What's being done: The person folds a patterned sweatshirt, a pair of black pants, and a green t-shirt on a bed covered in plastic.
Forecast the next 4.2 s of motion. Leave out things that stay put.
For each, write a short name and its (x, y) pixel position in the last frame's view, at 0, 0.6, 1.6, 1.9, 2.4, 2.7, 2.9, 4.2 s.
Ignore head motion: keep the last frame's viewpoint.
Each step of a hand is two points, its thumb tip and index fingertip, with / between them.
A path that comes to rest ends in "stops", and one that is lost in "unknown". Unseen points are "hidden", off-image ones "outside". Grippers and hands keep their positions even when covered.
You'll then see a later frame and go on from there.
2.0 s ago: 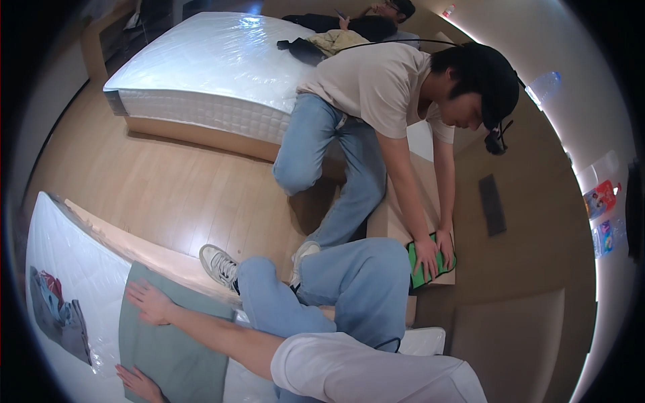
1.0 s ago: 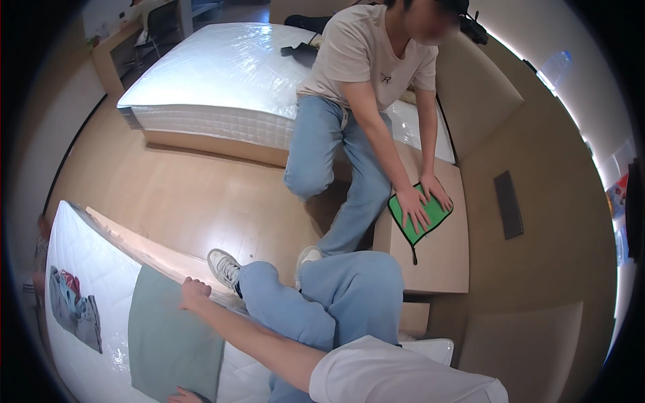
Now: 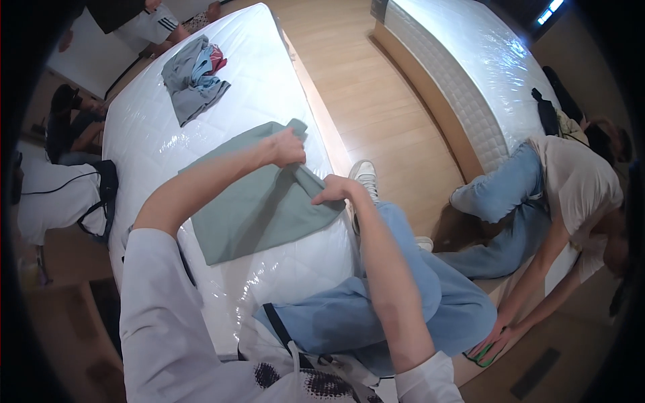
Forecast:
green t-shirt: (260, 201) (253, 204) (184, 195) (152, 122) (238, 178) (242, 188) (253, 191) (252, 202)
left hand: (285, 163)/(290, 163) (235, 154)/(242, 150) (82, 157)/(80, 147) (58, 137)/(60, 128) (205, 244)/(210, 241) (213, 271)/(217, 268) (215, 274)/(218, 267) (219, 148)/(213, 145)
right hand: (315, 205)/(327, 194) (310, 203)/(311, 200) (206, 156)/(212, 114) (171, 54)/(171, 37) (314, 213)/(304, 210) (313, 234)/(310, 232) (327, 248)/(319, 242) (317, 249)/(316, 246)

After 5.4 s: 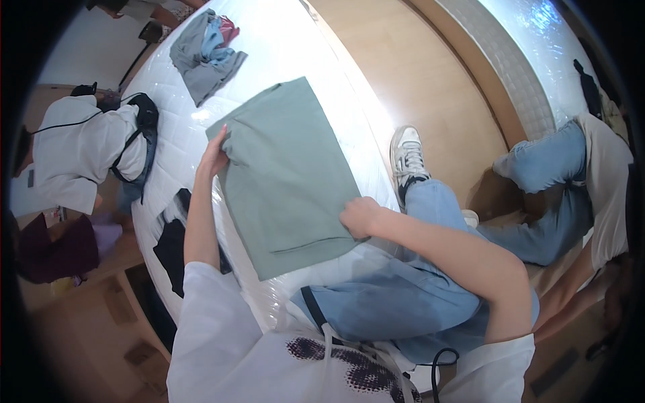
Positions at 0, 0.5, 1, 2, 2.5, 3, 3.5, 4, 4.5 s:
left hand: (225, 125)/(237, 129) (233, 139)/(241, 143) (250, 177)/(247, 179) (231, 116)/(224, 114) (282, 84)/(268, 71) (308, 88)/(300, 69) (311, 265)/(298, 242) (268, 206)/(250, 189) (298, 257)/(285, 231)
right hand: (356, 230)/(355, 225) (354, 225)/(352, 223) (357, 224)/(356, 222) (354, 227)/(355, 225) (352, 230)/(353, 226) (352, 230)/(352, 225) (359, 237)/(340, 219) stops

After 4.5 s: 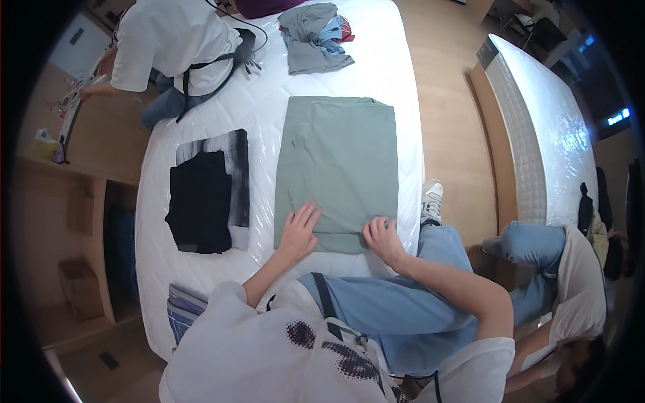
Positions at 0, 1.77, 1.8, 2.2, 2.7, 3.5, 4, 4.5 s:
left hand: (317, 241)/(320, 213) (275, 156)/(270, 151) (282, 158)/(277, 149) (340, 179)/(336, 161) (310, 168)/(304, 150) (318, 197)/(312, 185) (318, 195)/(311, 185) (275, 210)/(276, 202)
right hand: (377, 237)/(373, 222) (396, 166)/(404, 160) (397, 176)/(405, 169) (394, 203)/(394, 200) (509, 323)/(510, 320) (423, 370)/(442, 376) (417, 356)/(436, 366) (411, 360)/(431, 367)

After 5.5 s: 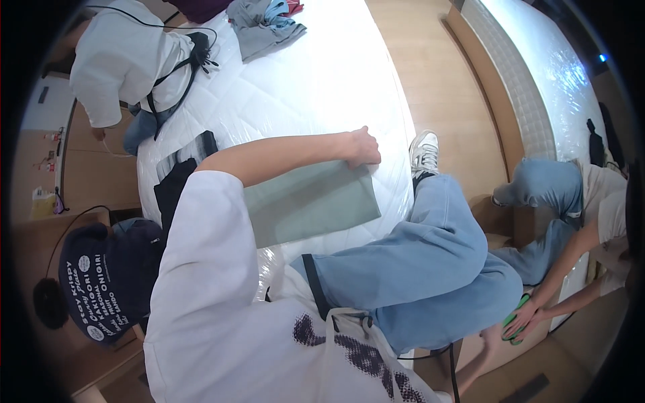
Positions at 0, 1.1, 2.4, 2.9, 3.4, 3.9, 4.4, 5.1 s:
green t-shirt: (307, 196) (334, 176) (315, 189) (314, 189) (329, 200) (330, 208) (320, 212) (318, 209)
left hand: (352, 163)/(363, 164) (340, 134)/(343, 123) (304, 140)/(299, 144) (292, 136)/(288, 141) (316, 173)/(308, 162) (323, 196)/(314, 182) (293, 224)/(294, 211) (275, 206)/(260, 205)
right hand: (489, 315)/(499, 306) (400, 163)/(392, 157) (336, 187)/(346, 177) (344, 192)/(356, 190) (366, 185)/(370, 179) (358, 193)/(362, 189) (345, 179)/(348, 170) (343, 223)/(354, 219)

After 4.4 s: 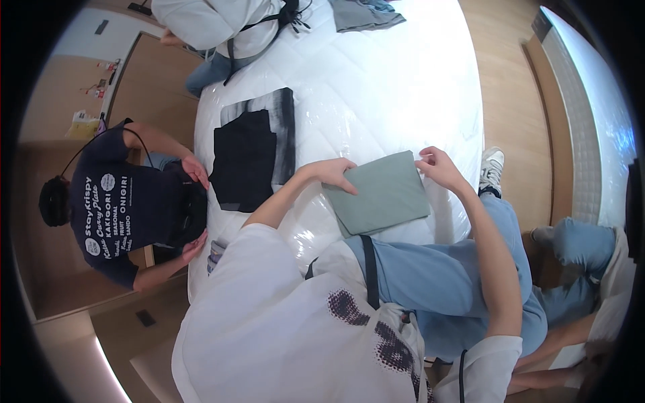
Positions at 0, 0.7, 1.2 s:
left hand: (354, 194)/(356, 181) (338, 171)/(321, 167) (365, 193)/(359, 194)
right hand: (419, 163)/(422, 155) (406, 206)/(415, 207) (401, 201)/(398, 195)

